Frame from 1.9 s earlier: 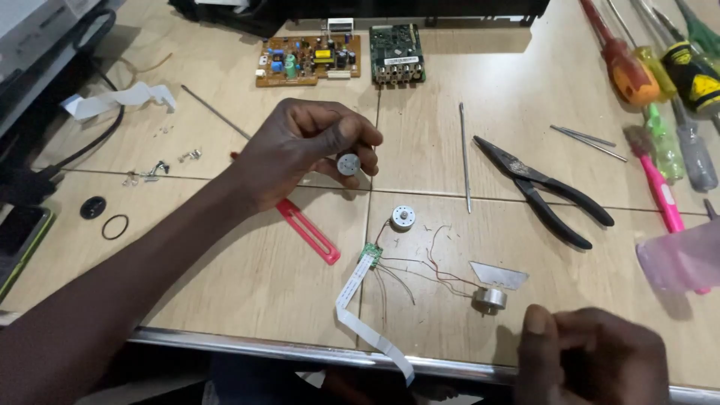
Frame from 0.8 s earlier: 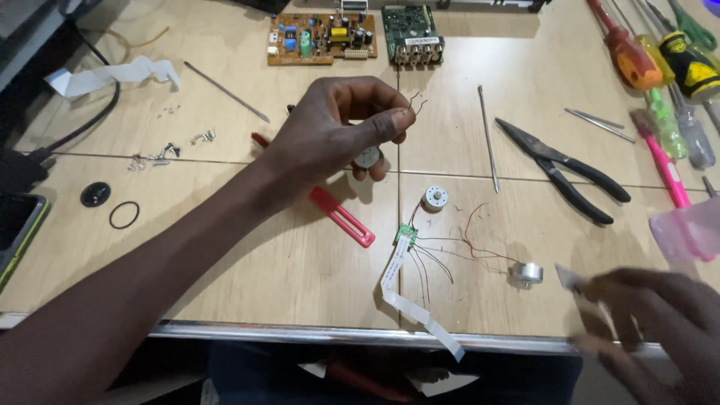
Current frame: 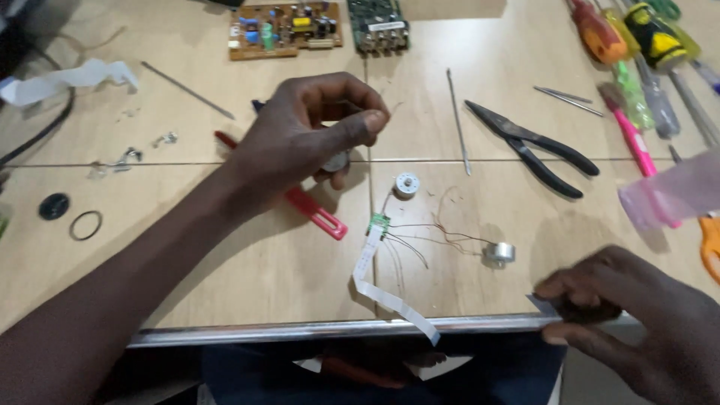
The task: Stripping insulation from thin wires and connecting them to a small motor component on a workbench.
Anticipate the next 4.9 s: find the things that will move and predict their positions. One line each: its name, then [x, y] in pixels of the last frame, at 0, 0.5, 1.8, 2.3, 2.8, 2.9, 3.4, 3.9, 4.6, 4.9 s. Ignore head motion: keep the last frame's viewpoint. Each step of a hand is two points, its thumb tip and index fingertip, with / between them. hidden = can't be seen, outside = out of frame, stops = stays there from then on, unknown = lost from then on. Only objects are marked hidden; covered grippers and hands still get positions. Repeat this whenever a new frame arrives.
small round silver motor with thin wires: [334, 160] [339, 167] hidden hidden hidden hidden [336, 132] stops
grey utility knife blade: [543, 305] [550, 317] [404, 121] [402, 121] [402, 126] [402, 126] [404, 125] [407, 121] [409, 129] [408, 126]
left hand: [382, 119]/[381, 125] [385, 129]/[384, 137] [385, 98]/[402, 93] [385, 108]/[399, 99] [385, 112]/[400, 102] [384, 109]/[400, 100] [387, 117]/[405, 101] [386, 120]/[408, 101] [386, 116]/[397, 112] [389, 120]/[401, 109]
right hand: [547, 335]/[538, 293] [549, 337]/[548, 312] [412, 115]/[405, 116] [407, 114]/[403, 130] [409, 117]/[409, 137] [409, 118]/[407, 136] [414, 114]/[410, 128] [415, 108]/[410, 123] [417, 113]/[413, 133] [414, 112]/[411, 132]

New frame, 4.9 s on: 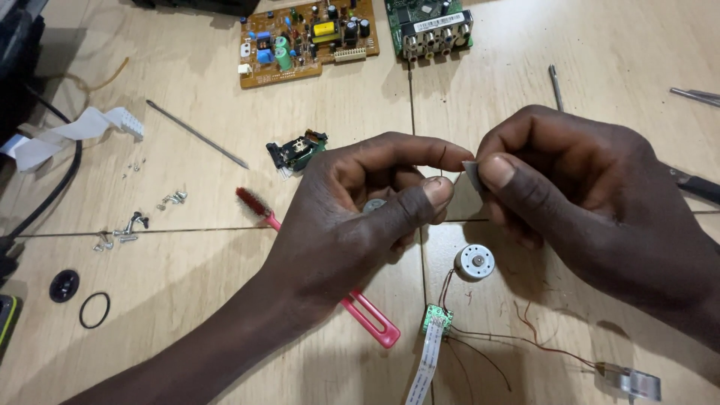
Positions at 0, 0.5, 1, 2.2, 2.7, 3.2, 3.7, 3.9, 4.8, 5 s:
grey utility knife blade: [472, 174] [471, 171] [500, 146] [486, 150] [476, 179] [463, 177] [464, 177] [462, 177] [485, 161] [473, 177]
left hand: [449, 187]/[466, 162] [451, 190]/[473, 157] [449, 192]/[468, 155] [454, 201]/[474, 146] [448, 187]/[469, 164] [448, 179]/[470, 163] [444, 187]/[471, 163] [440, 189]/[472, 165] [440, 176]/[457, 154] [445, 184]/[467, 164]
right hand: [485, 165]/[478, 187] [485, 164]/[481, 184] [512, 134]/[505, 162] [497, 143]/[493, 167] [483, 168]/[482, 193] [473, 171]/[475, 191] [471, 167]/[478, 188] [471, 167]/[475, 188] [495, 148]/[489, 179] [484, 163]/[486, 191]

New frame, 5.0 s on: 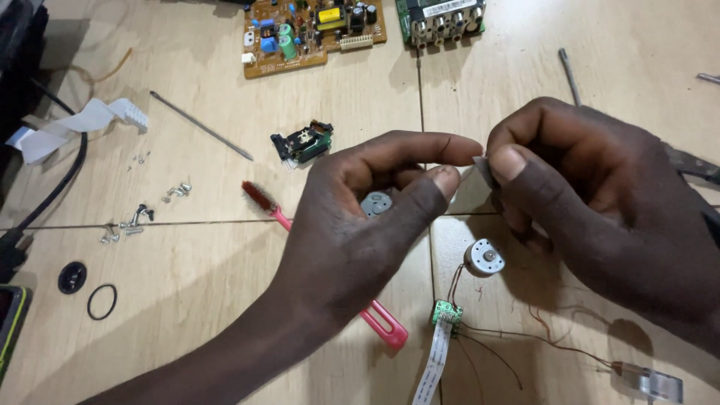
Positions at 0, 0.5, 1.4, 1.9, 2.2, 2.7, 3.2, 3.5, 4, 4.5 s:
small round silver motor with thin wires: [376, 205] [378, 209] [374, 222] hidden hidden hidden [372, 214] [374, 214] [377, 214] hidden
grey utility knife blade: [484, 171] [478, 171] [520, 169] [478, 180] [474, 185] [472, 192] [486, 159] [491, 153] [517, 163] [515, 131]
left hand: [454, 179]/[478, 157] [465, 191]/[470, 168] [475, 214]/[470, 196] [445, 182]/[460, 167] [453, 190]/[460, 170] [448, 186]/[469, 171] [456, 191]/[476, 154] [447, 183]/[464, 160] [465, 193]/[464, 176] [458, 189]/[468, 178]
right hand: [496, 157]/[497, 186] [492, 162]/[481, 189] [468, 209]/[492, 193] [494, 179]/[476, 216] [491, 179]/[487, 231] [491, 183]/[481, 232] [500, 158]/[486, 193] [508, 150]/[492, 190] [486, 195]/[484, 192] [530, 139]/[502, 171]

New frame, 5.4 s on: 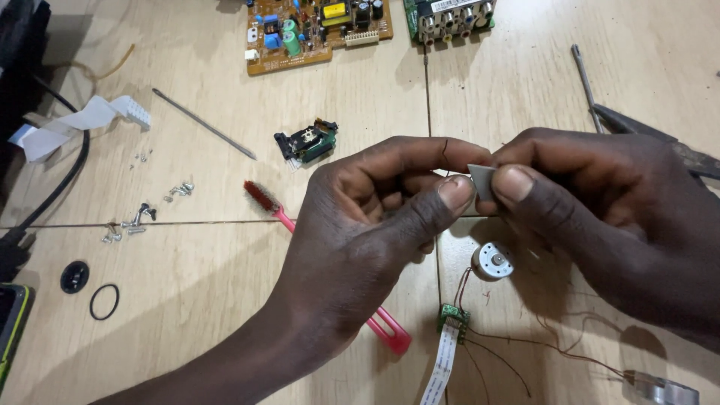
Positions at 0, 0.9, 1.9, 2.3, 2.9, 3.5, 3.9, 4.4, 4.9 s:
grey utility knife blade: [481, 181] [518, 142] [482, 183] [491, 166] [531, 119] [566, 160] [572, 87] [614, 66] [486, 187]
left hand: [466, 191]/[486, 156] [463, 186]/[474, 152] [462, 184]/[484, 166] [463, 188]/[485, 151] [454, 178]/[458, 166] [477, 196]/[479, 180] [459, 188]/[479, 175] [433, 157]/[451, 158] [462, 184]/[479, 168]
right hand: [501, 177]/[492, 222] [539, 138]/[508, 182] [504, 178]/[493, 220] [510, 162]/[489, 196] [551, 130]/[522, 131] [519, 162]/[511, 147] [571, 113]/[533, 118] [610, 87]/[596, 136] [505, 187]/[502, 206]

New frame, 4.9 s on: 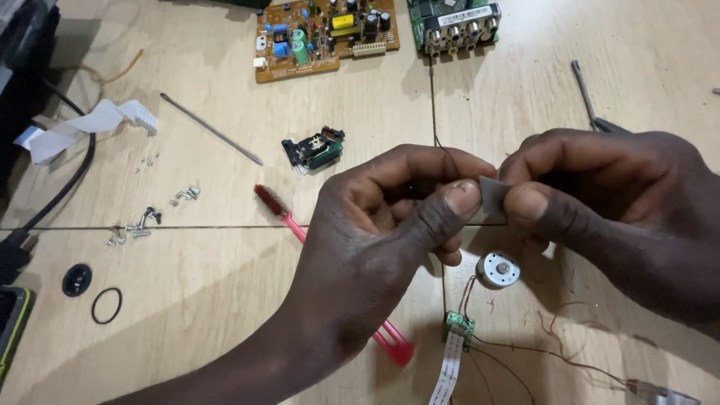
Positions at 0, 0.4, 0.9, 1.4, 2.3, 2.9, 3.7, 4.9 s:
grey utility knife blade: [493, 196] [495, 196] [493, 196] [505, 201] [495, 201] [519, 182] [496, 207] [517, 180]
left hand: [473, 193]/[488, 177] [476, 196]/[494, 176] [477, 196]/[491, 178] [470, 192]/[486, 175] [478, 200]/[500, 183] [473, 197]/[496, 179] [477, 199]/[500, 189] [471, 197]/[486, 190]
right hand: [511, 196]/[508, 215] [516, 193]/[512, 219] [513, 193]/[506, 209] [527, 197]/[515, 223] [516, 192]/[509, 215] [538, 176]/[521, 195] [519, 199]/[502, 219] [535, 177]/[525, 191]

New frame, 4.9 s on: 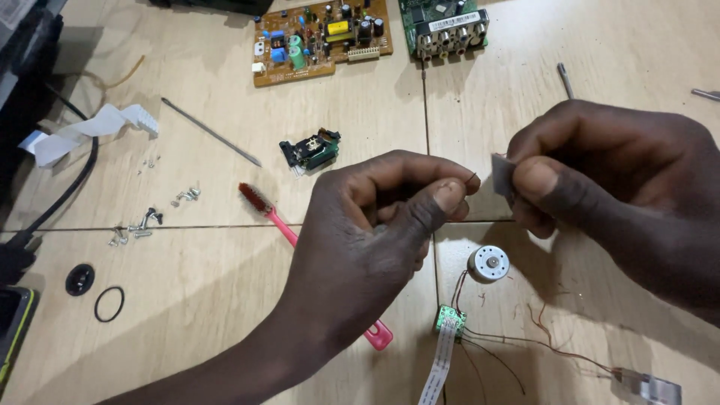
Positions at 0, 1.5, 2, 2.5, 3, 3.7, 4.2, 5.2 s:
grey utility knife blade: [503, 177] [489, 205] [487, 195] [487, 190] [490, 187] [489, 205] [486, 197] [498, 180]
left hand: [458, 193]/[473, 186] [467, 207]/[487, 185] [466, 201]/[483, 174] [469, 199]/[485, 173] [470, 201]/[484, 173] [468, 201]/[488, 178] [468, 203]/[488, 172] [467, 199]/[486, 167]
right hand: [519, 173]/[511, 187] [509, 196]/[498, 220] [510, 184]/[500, 209] [511, 179]/[500, 202] [513, 175]/[501, 195] [508, 193]/[500, 225] [510, 186]/[502, 216] [526, 170]/[513, 196]

